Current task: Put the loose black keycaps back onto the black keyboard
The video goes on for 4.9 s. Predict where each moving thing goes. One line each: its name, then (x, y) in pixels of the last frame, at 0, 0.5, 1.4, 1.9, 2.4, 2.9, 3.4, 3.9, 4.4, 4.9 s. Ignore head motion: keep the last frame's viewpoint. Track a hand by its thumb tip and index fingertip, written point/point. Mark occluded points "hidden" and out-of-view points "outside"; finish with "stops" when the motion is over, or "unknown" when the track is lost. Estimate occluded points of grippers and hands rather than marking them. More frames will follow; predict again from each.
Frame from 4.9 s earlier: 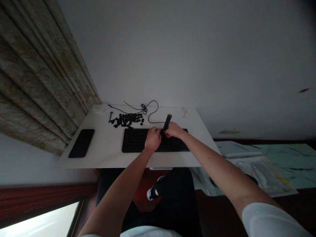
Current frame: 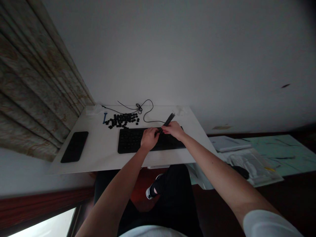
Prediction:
slim black prying tool: (168, 120) (165, 120) (163, 121) (166, 122) (167, 120) (165, 120) (164, 121) (165, 122) (166, 122) (162, 122)

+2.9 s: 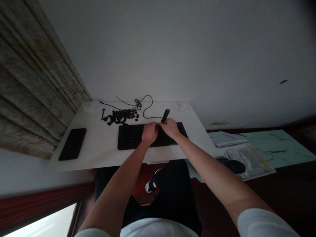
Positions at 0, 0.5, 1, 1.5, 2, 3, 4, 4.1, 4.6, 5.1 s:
slim black prying tool: (165, 116) (164, 117) (165, 118) (166, 118) (163, 118) (163, 116) (163, 117) (163, 117) (167, 116) (196, 123)

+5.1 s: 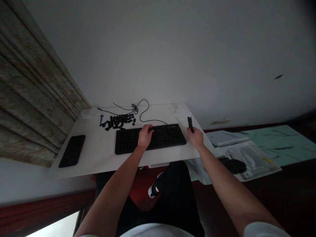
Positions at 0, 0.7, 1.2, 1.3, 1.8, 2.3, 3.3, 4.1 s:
slim black prying tool: (191, 124) (185, 128) stops
small black keycap: (150, 129) (147, 134) (155, 150) (156, 151) (161, 144) (154, 144) (155, 146) (156, 148)
left hand: (152, 131)/(153, 127) (151, 135)/(150, 129) (155, 152)/(158, 147) (155, 154)/(159, 148) (125, 144)/(128, 140) (152, 148)/(156, 144) (154, 149)/(156, 146) (155, 151)/(157, 148)
right hand: (188, 128)/(187, 131) (191, 129)/(190, 129) (155, 151)/(153, 152) (156, 151)/(155, 152) (161, 145)/(160, 143) (155, 144)/(155, 141) (157, 148)/(155, 145) (155, 148)/(154, 148)

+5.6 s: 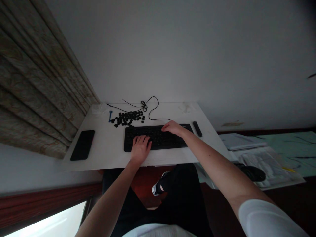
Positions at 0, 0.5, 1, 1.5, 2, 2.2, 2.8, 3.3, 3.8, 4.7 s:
small black keycap: hidden hidden hidden hidden hidden hidden hidden hidden (130, 118) (151, 140)
left hand: (151, 143)/(151, 139) (151, 143)/(151, 139) (151, 143)/(152, 139) (150, 143)/(150, 140) (141, 132)/(142, 128) (128, 123)/(127, 117) (126, 122)/(125, 123) (127, 121)/(128, 120) (129, 118)/(128, 117) (151, 140)/(151, 137)
right hand: (161, 131)/(161, 131) (161, 131)/(162, 131) (162, 132)/(163, 131) (178, 126)/(176, 128) (190, 133)/(190, 133) (191, 133)/(190, 133) (192, 132)/(191, 133) (192, 132)/(191, 133) (193, 133)/(192, 133) (187, 137)/(185, 135)

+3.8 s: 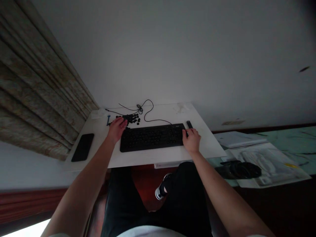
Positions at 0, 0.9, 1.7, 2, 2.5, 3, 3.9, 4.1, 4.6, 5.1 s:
small black keycap: (124, 120) (142, 139) (157, 146) (153, 138) (150, 137) (150, 137) hidden hidden hidden hidden
left hand: (123, 120)/(123, 119) (141, 139)/(142, 136) (147, 146)/(149, 144) (145, 143)/(146, 139) (145, 143)/(146, 139) (145, 143)/(146, 137) (137, 135)/(138, 132) (126, 125)/(122, 120) (123, 123)/(124, 122) (122, 126)/(124, 123)
right hand: (185, 131)/(184, 132) (176, 136)/(176, 134) (157, 147)/(155, 147) (152, 139)/(151, 140) (150, 138)/(150, 140) (150, 139)/(152, 138) (170, 134)/(172, 135) stops

